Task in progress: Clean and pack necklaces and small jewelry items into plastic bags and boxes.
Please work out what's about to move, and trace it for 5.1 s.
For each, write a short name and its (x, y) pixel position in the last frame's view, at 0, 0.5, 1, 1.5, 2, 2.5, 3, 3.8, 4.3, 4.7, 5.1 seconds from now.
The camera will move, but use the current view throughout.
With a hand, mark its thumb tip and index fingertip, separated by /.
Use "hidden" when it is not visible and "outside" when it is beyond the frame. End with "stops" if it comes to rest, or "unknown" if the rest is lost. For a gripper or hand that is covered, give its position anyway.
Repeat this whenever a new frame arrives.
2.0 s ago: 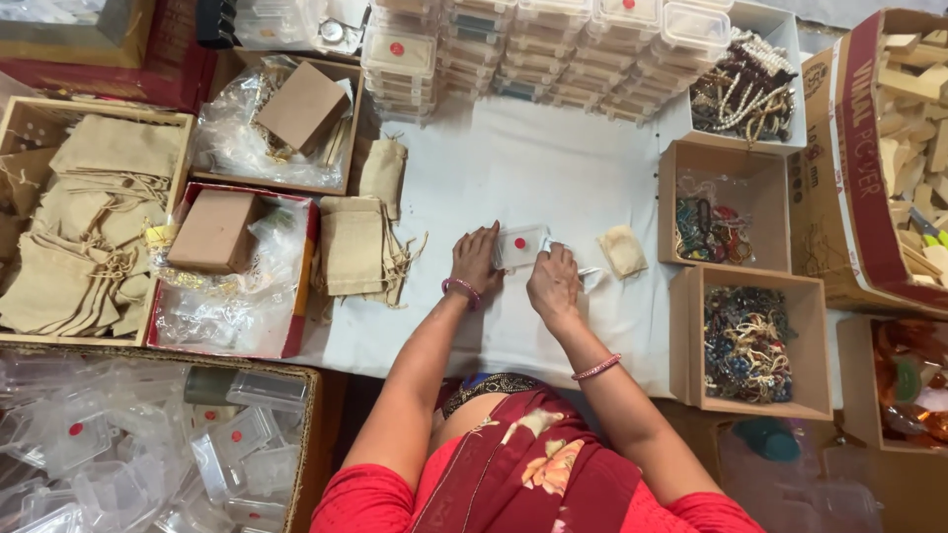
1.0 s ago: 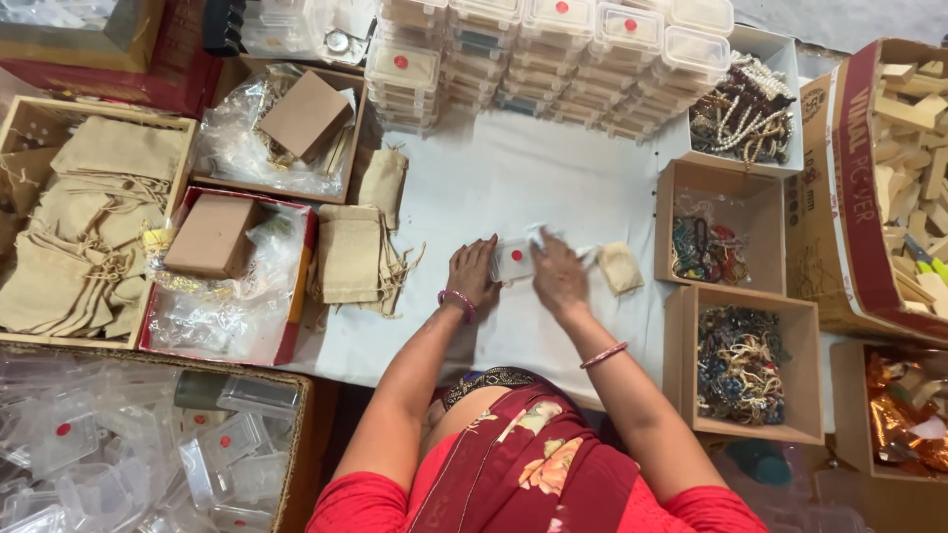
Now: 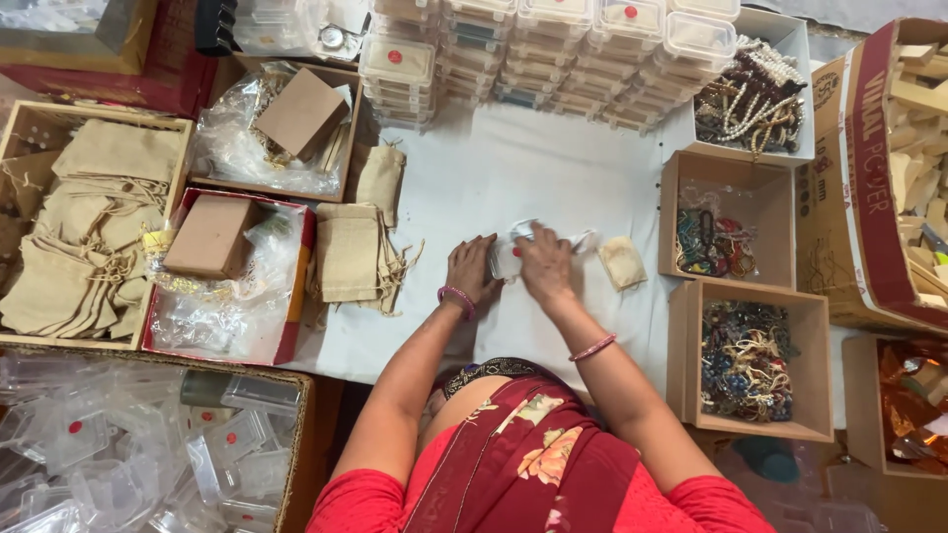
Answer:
white wiping cloth: (530, 230) (532, 242) (545, 234) (517, 269) (540, 241) (522, 247) (559, 236) (549, 188) (543, 205) (525, 210) (512, 217)
left hand: (502, 281)/(493, 234) (497, 280)/(490, 232) (501, 281)/(492, 232) (497, 281)/(494, 232) (500, 279)/(490, 229) (499, 279)/(490, 228) (504, 281)/(491, 228) (507, 292)/(482, 227) (514, 286)/(503, 242) (518, 285)/(501, 248) (514, 284)/(497, 260)
right hand: (528, 253)/(519, 238) (502, 267)/(498, 249) (546, 256)/(539, 239) (505, 285)/(507, 277) (516, 253)/(511, 242) (506, 275)/(503, 260) (564, 257)/(552, 246) (529, 221)/(540, 199) (530, 236)/(525, 225) (514, 241)/(510, 215) (525, 243)/(502, 213)

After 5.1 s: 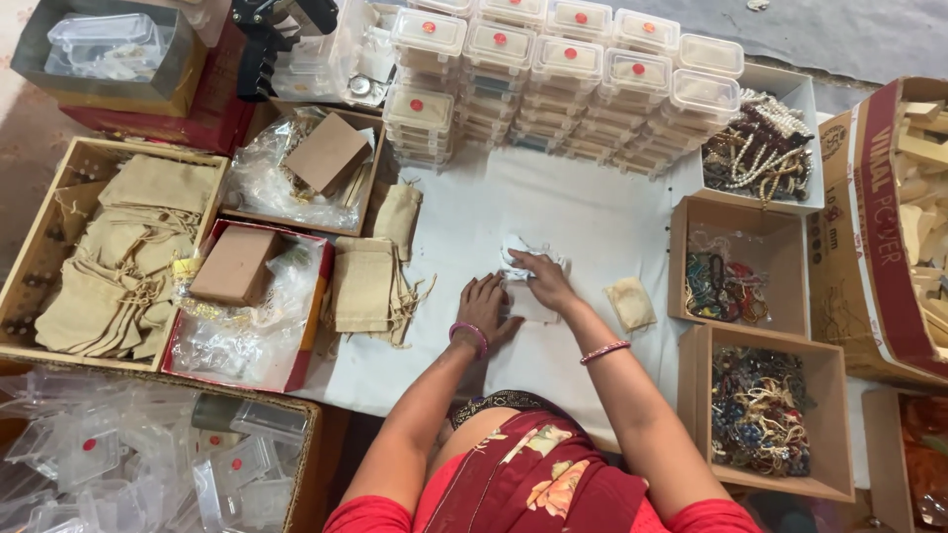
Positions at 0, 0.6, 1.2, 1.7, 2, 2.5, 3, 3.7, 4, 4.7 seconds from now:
clear plastic box with red sticker: (521, 289) (522, 290) (524, 272) (530, 272) (528, 279) (530, 268) stops
white wiping cloth: (520, 255) (547, 255) (537, 283) (513, 302) (554, 274) (514, 293) (567, 316) (530, 286) (515, 294) (518, 285)
left hand: (520, 320)/(504, 296) (522, 321)/(504, 274) (514, 319)/(501, 268) stops
right hand: (532, 280)/(510, 250) (546, 287)/(530, 267) (526, 301)/(531, 291) (515, 298)/(508, 288) (557, 284)/(549, 267) (509, 312)/(505, 292) (520, 304)/(525, 290) (513, 303)/(525, 292) (518, 305)/(514, 293) (510, 303)/(504, 289)

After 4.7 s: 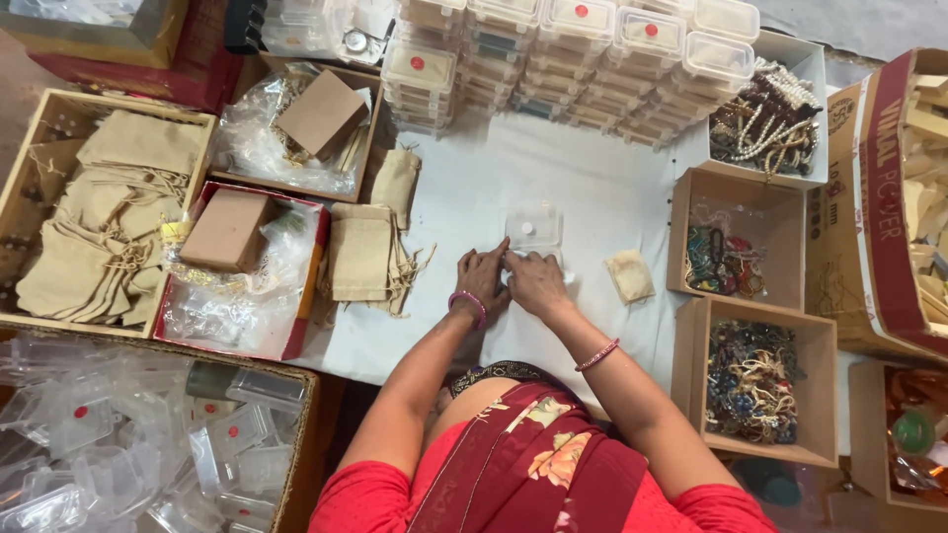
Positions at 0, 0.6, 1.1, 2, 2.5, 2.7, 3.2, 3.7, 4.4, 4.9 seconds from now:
white wiping cloth: (521, 259) (525, 267) (553, 227) (514, 228) (516, 221) (529, 213) (528, 233) (533, 264) (525, 305) (530, 278)
right hand: (513, 277)/(507, 264) (517, 273)/(538, 265) (540, 239)/(550, 224) (517, 246)/(507, 234) (526, 241)/(510, 231) (531, 233)/(522, 222) (523, 251)/(518, 236) (537, 275)/(527, 265) (532, 281)/(535, 276) (533, 286)/(525, 286)

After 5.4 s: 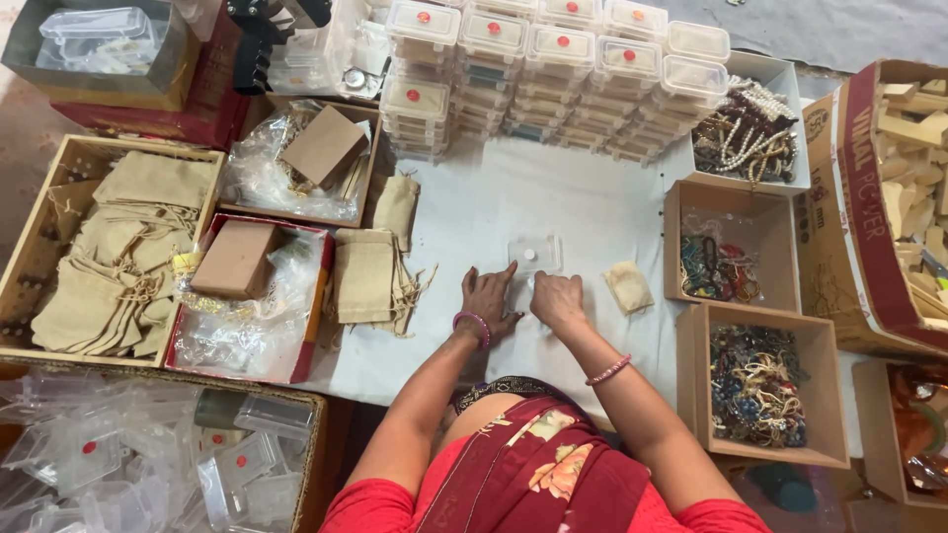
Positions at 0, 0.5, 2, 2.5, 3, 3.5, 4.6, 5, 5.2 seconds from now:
clear plastic box with red sticker: (532, 268) (531, 260) (528, 267) (537, 268) (539, 273) (539, 273) (528, 287) stops
white wiping cloth: (535, 284) (534, 282) (525, 273) (527, 293) (591, 199) stops
small folded beige pouch: (628, 287) (628, 287) (628, 287) (628, 287) (624, 279) (538, 288) (528, 290) stops
left hand: (519, 318)/(511, 261) (523, 315)/(509, 271) (524, 316)/(510, 269) (521, 318)/(511, 268) (523, 314)/(514, 268) (520, 311)/(512, 280) (517, 311)/(504, 288) (513, 305)/(512, 292) (510, 302)/(513, 289)
right hand: (543, 293)/(540, 285) (518, 286)/(520, 274) (530, 299)/(523, 287) (522, 293)/(522, 288) (618, 303)/(628, 269) (561, 291)/(550, 277) (575, 254)/(553, 266) (539, 310)/(540, 294) (536, 306)/(540, 290)

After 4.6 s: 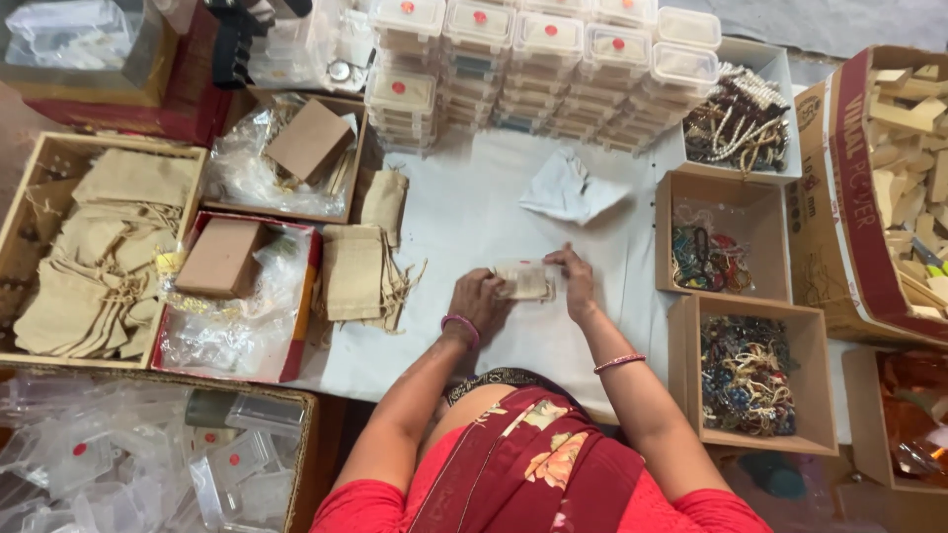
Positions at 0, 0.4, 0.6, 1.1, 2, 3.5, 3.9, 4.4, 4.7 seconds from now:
clear plastic box with red sticker: (524, 280) (523, 276) (523, 274) (523, 233) (429, 66) stops
small folded beige pouch: (524, 283) (522, 277) (523, 276) (523, 235) hidden hidden hidden hidden hidden
dark beaded necklace: hidden hidden hidden hidden hidden hidden (725, 228) (779, 210) (625, 249)
left hand: (514, 304)/(501, 281) (509, 298)/(508, 285) (507, 295)/(509, 282) (516, 294)/(490, 250) (528, 314)/(513, 280) (485, 290)/(483, 284) (485, 292)/(481, 283) (495, 290)/(495, 280) (502, 291)/(499, 273)
right hand: (572, 246)/(550, 258) (535, 303)/(537, 286) (533, 299)/(537, 283) (535, 255)/(539, 236) (468, 131)/(489, 88) (760, 244)/(763, 240) (717, 249)/(718, 233) (805, 192)/(793, 187) (712, 225)/(686, 218)

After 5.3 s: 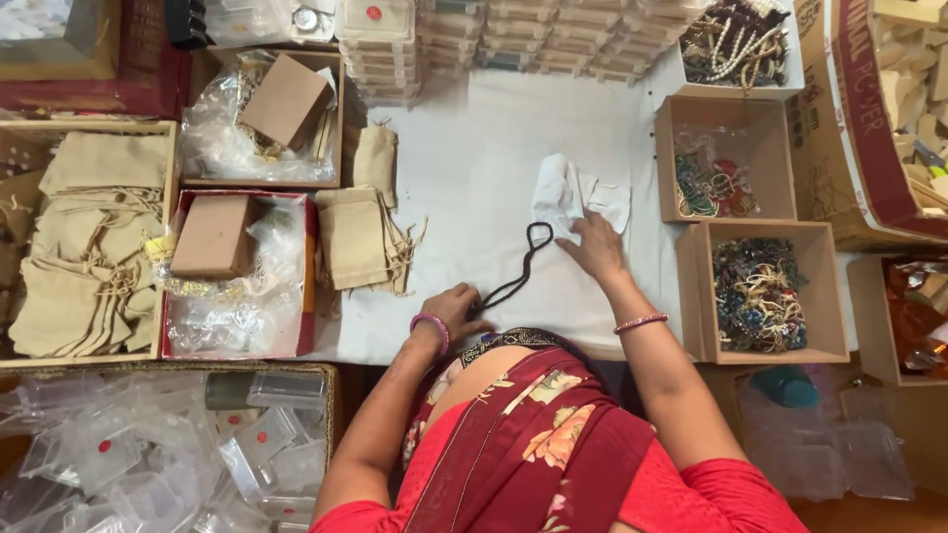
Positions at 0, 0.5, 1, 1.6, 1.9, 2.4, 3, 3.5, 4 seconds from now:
white wiping cloth: (579, 195) (605, 209) (529, 247) (604, 211) (548, 230) (627, 208) (622, 209) (628, 209) (635, 180)
dark beaded necklace: (517, 272) (499, 268) (477, 274) (541, 243) (533, 241) (547, 226) (549, 223) (545, 220) (547, 205)
left hand: (493, 327)/(475, 307) (427, 269)/(429, 265) (437, 280)/(434, 276) (485, 249)/(479, 247) (483, 241)/(482, 234) (475, 236)/(475, 231) (476, 230)/(475, 225) (470, 231)/(474, 217) (479, 213)/(479, 203)
right hand: (560, 242)/(574, 229) (601, 246)/(591, 217) (528, 282)/(523, 269) (599, 233)/(602, 228) (544, 240)/(543, 223) (622, 223)/(625, 207) (618, 220)/(617, 206) (608, 220)/(614, 214) (619, 194)/(616, 185)

